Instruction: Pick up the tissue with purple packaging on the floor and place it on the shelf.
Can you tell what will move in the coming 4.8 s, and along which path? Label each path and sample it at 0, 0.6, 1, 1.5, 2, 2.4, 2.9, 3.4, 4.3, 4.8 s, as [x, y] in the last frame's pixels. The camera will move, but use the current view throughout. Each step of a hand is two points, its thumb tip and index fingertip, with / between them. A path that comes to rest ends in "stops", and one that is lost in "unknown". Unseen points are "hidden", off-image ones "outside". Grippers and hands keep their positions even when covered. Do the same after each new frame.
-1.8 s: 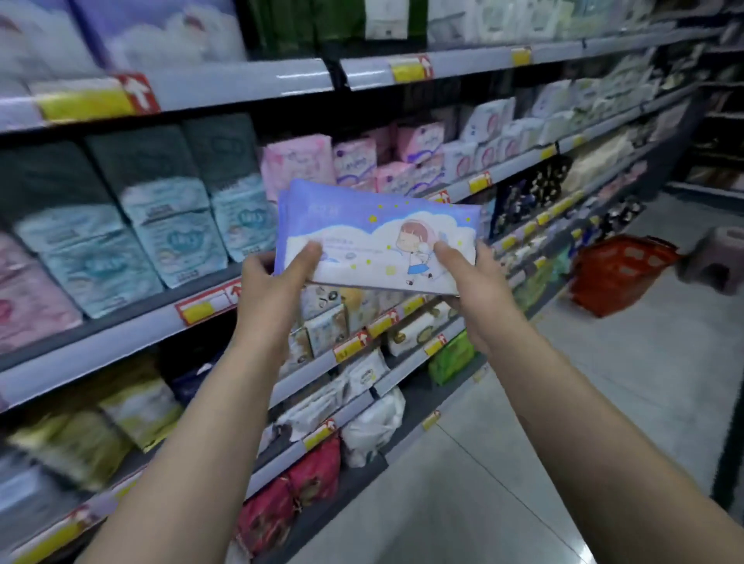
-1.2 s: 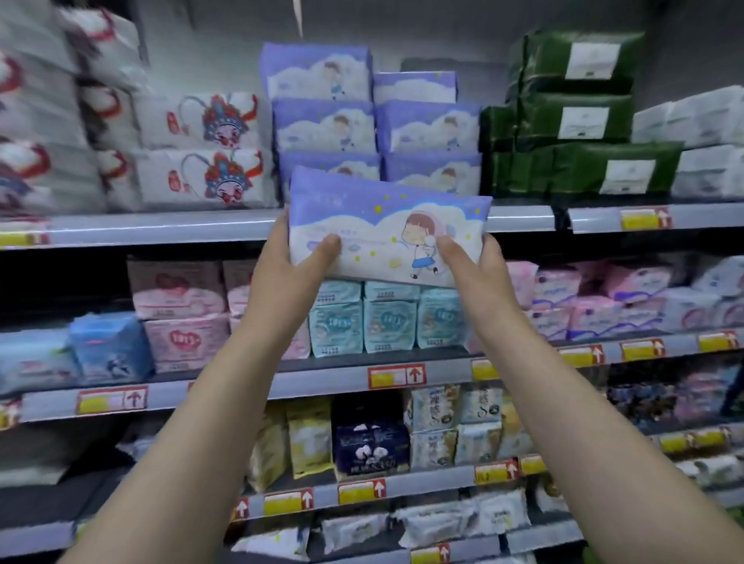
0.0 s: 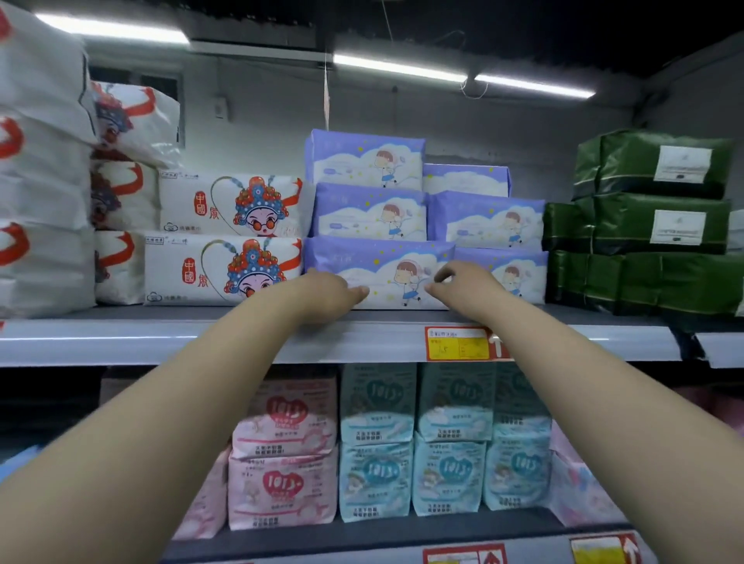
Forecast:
purple tissue pack with cartoon girl: [379, 274] [394, 279] stops
left hand: [357, 286]/[352, 281] [562, 413]/[524, 346] outside unknown
right hand: [425, 282]/[436, 283] [579, 406]/[587, 345] outside unknown

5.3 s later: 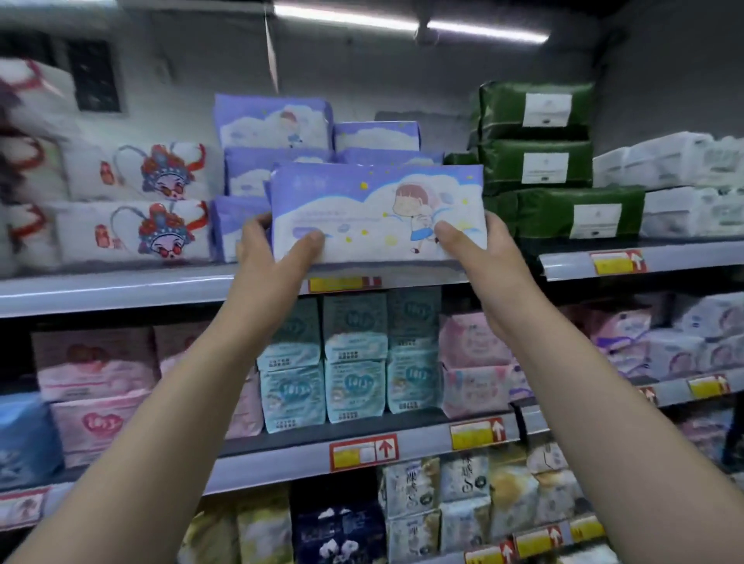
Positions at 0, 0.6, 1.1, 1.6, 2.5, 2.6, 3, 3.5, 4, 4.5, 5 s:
purple tissue pack with cartoon girl: [379, 217] [280, 149] [281, 165] [279, 172] stops
left hand: [319, 223]/[284, 212] [233, 167]/[199, 143] [243, 199]/[219, 167] [335, 245]/[314, 191] outside/[682, 518] outside/[704, 561] outside unknown
right hand: [435, 221]/[456, 206] [319, 160]/[340, 143] [315, 180]/[342, 176] [352, 238]/[363, 190] outside outside unknown

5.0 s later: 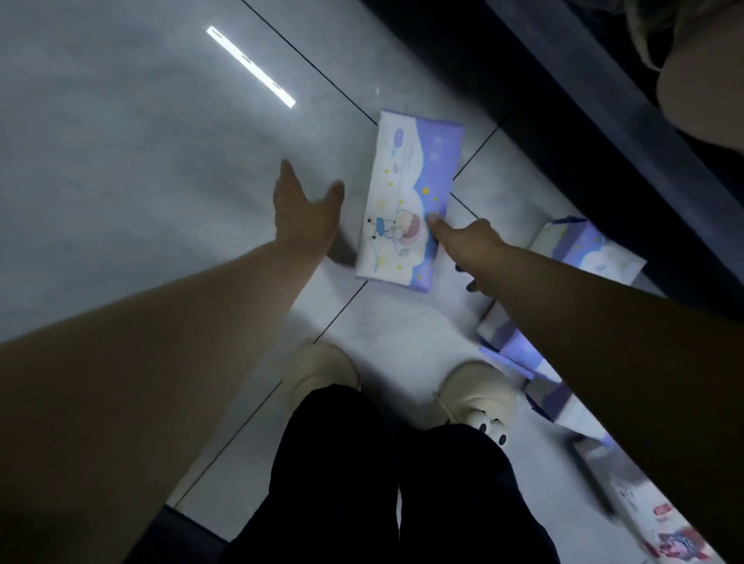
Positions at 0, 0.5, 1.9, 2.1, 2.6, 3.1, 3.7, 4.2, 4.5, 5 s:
purple tissue pack with cartoon girl: [408, 200] [371, 216] hidden hidden hidden hidden hidden hidden hidden hidden
left hand: [337, 178]/[282, 162] [352, 224]/[267, 187] unknown
right hand: [427, 210]/[468, 229] [413, 215]/[447, 145] unknown

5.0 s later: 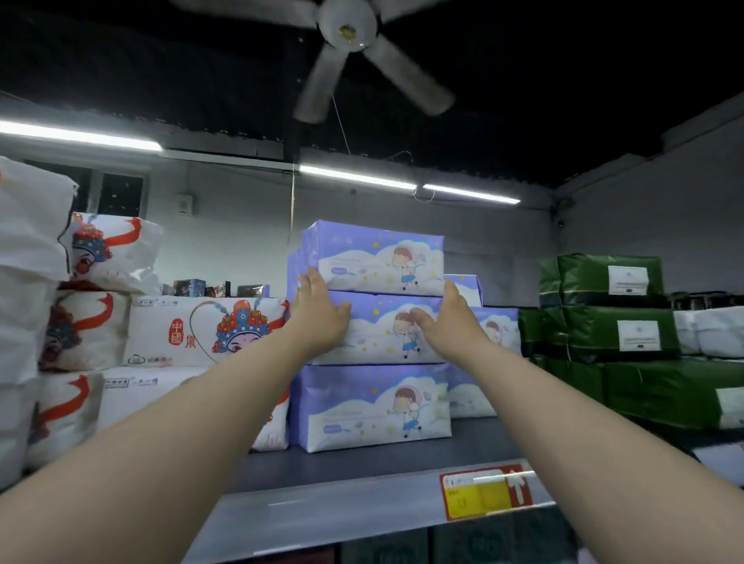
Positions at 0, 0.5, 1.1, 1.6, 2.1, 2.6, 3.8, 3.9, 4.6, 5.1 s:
left hand: [345, 301]/[307, 267] [514, 438]/[480, 365] outside unknown
right hand: [409, 306]/[449, 277] [559, 446]/[563, 378] outside unknown

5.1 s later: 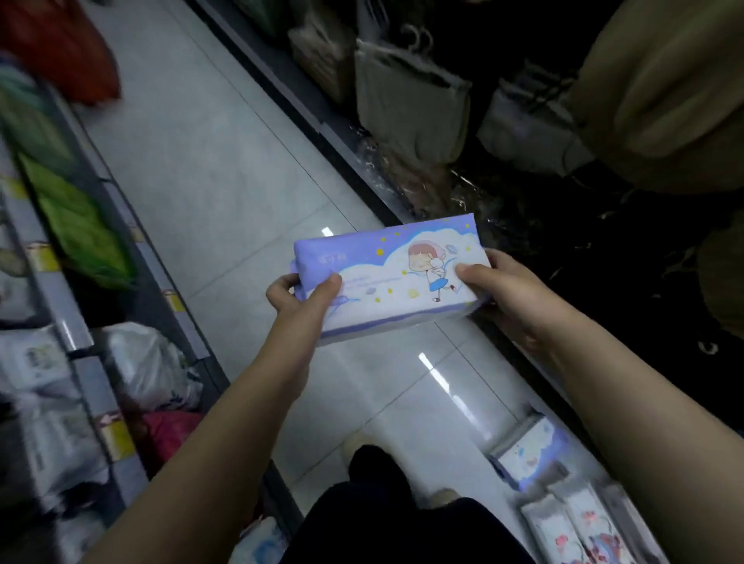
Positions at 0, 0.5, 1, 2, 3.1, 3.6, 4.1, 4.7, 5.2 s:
purple tissue pack with cartoon girl: [392, 276] outside hidden hidden hidden hidden hidden hidden hidden
left hand: [330, 274]/[304, 274] outside unknown
right hand: [453, 270]/[452, 255] outside unknown

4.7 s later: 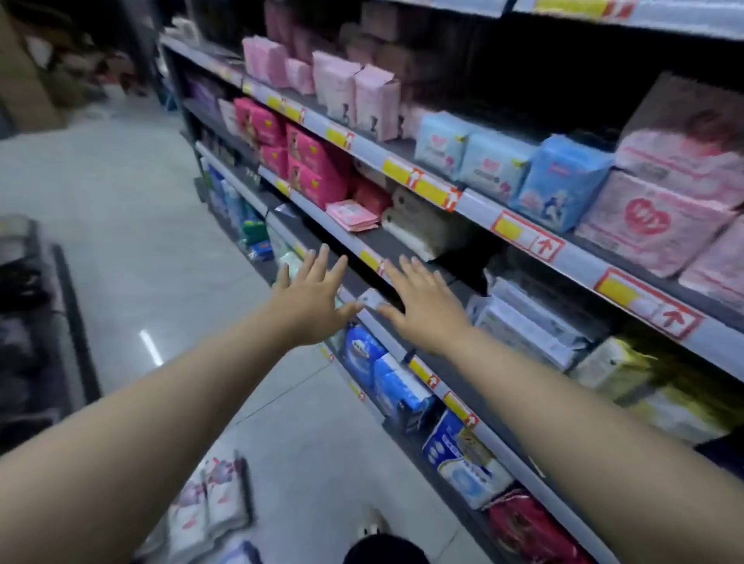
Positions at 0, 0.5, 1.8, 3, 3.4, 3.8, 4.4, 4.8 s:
purple tissue pack with cartoon girl: [238, 554] [238, 554] outside [175, 403] [332, 360] [732, 420] hidden hidden
left hand: [364, 297]/[345, 249] [235, 356]/[205, 338] outside [117, 418]/[93, 394] [265, 360]/[244, 308] [678, 392]/[578, 279] unknown
right hand: [375, 301]/[388, 256] [250, 362]/[246, 334] outside/[247, 559] [241, 367]/[251, 369] [398, 340]/[411, 339] outside unknown

